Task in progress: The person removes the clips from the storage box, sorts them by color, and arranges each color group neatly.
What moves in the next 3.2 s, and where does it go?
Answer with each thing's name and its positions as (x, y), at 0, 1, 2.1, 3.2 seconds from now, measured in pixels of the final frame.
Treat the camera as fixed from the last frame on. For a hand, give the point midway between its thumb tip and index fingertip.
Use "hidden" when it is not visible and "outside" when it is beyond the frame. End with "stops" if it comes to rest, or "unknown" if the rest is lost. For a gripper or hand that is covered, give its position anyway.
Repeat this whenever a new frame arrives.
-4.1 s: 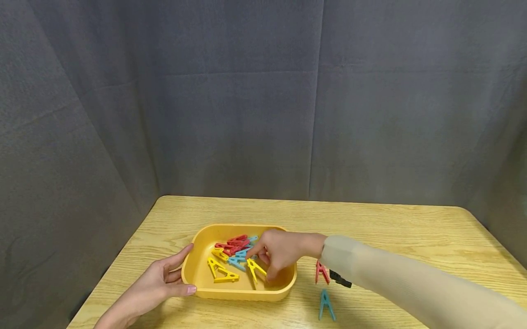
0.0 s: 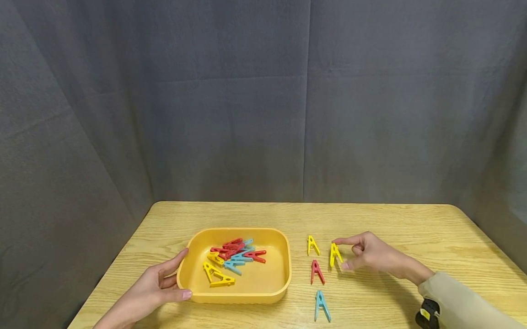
yellow plastic clip: (335, 255) (328, 245) stops
right hand: (334, 248) (327, 241) (324, 241) (300, 230)

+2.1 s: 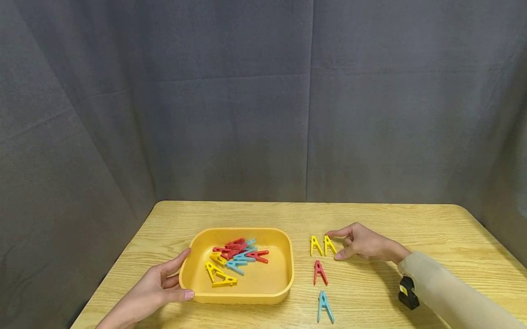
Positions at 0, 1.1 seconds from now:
right hand: (327, 241) (302, 230)

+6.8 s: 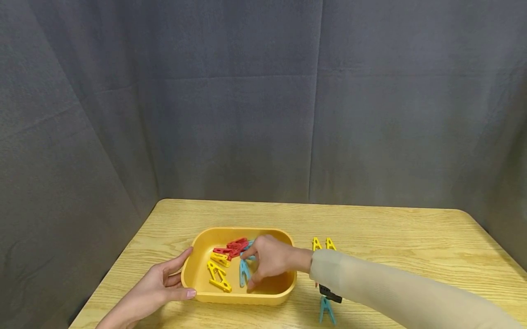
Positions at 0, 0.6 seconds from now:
blue plastic clip: (245, 271) (252, 264)
right hand: (246, 266) (254, 259)

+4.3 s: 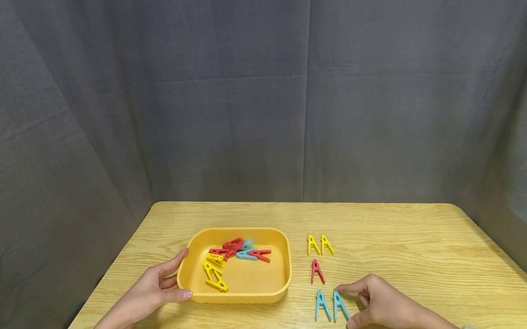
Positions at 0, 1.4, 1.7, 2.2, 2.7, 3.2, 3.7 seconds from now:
right hand: (337, 298) (336, 299) (336, 299) (337, 299) (338, 292) (313, 266) (269, 256)

